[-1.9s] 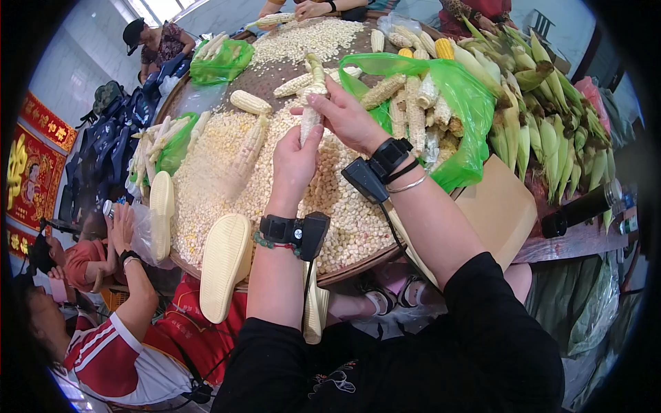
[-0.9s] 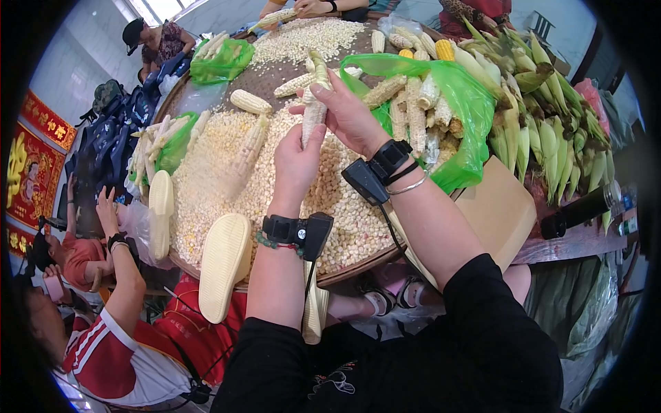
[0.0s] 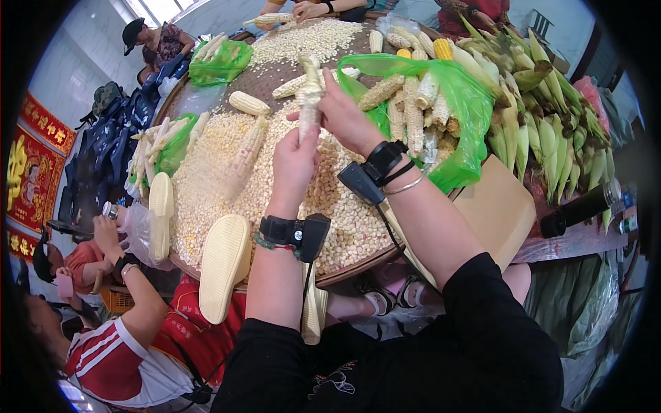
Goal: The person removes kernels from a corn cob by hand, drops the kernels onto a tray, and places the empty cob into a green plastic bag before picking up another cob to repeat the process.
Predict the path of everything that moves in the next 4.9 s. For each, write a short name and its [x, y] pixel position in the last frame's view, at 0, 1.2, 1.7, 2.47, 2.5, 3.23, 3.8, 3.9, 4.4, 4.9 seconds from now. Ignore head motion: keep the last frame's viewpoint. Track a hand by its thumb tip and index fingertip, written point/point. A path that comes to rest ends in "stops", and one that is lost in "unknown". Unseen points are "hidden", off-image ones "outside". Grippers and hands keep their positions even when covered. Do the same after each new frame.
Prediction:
right hand: [315, 100]/[319, 70] [321, 90]/[307, 79] [325, 100]/[313, 88] [323, 92]/[318, 92] [323, 92]/[319, 92] [317, 92]/[310, 95] [324, 86]/[313, 94] [322, 87]/[311, 94] [326, 93]/[316, 94] [326, 101]/[312, 91]

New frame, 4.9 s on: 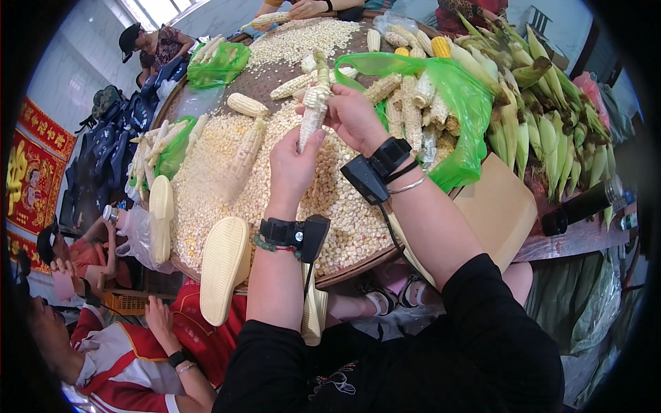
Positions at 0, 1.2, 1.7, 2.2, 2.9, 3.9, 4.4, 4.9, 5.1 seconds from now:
right hand: [325, 101]/[311, 91] [330, 94]/[312, 91] [331, 92]/[314, 88] [332, 93]/[312, 87] [331, 95]/[313, 88] [321, 98]/[307, 88] [307, 93]/[306, 99] stops

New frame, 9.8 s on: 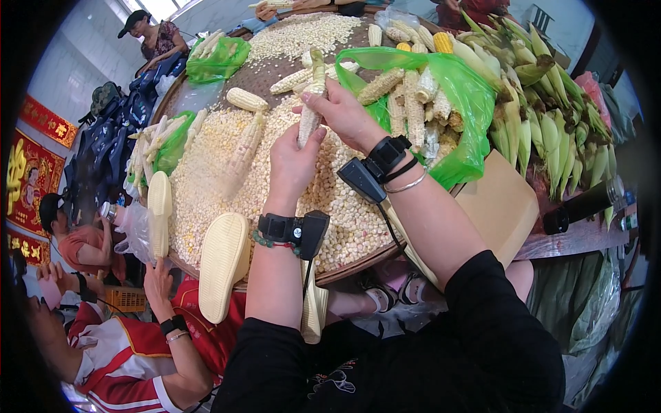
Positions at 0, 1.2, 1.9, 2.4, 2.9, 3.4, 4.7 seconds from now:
right hand: [304, 96]/[303, 87] [308, 92]/[303, 86] [306, 94]/[315, 74] [310, 87]/[305, 79] [306, 93]/[325, 73] [308, 87]/[304, 78] [313, 85]/[306, 87]

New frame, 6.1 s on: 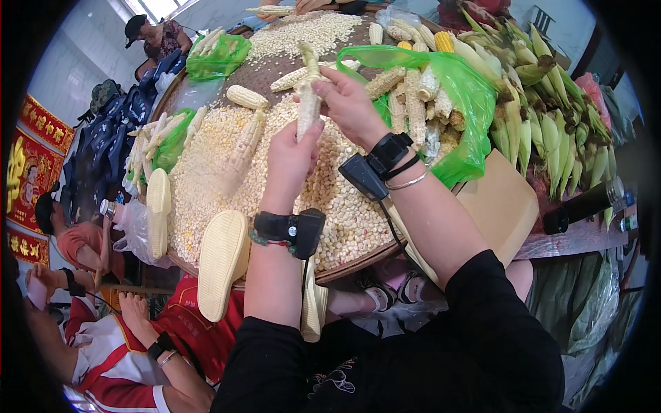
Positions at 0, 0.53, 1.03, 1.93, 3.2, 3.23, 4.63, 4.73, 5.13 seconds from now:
right hand: [313, 80]/[305, 78] [320, 75]/[308, 77] [304, 84]/[301, 82] [302, 94]/[313, 84] stops

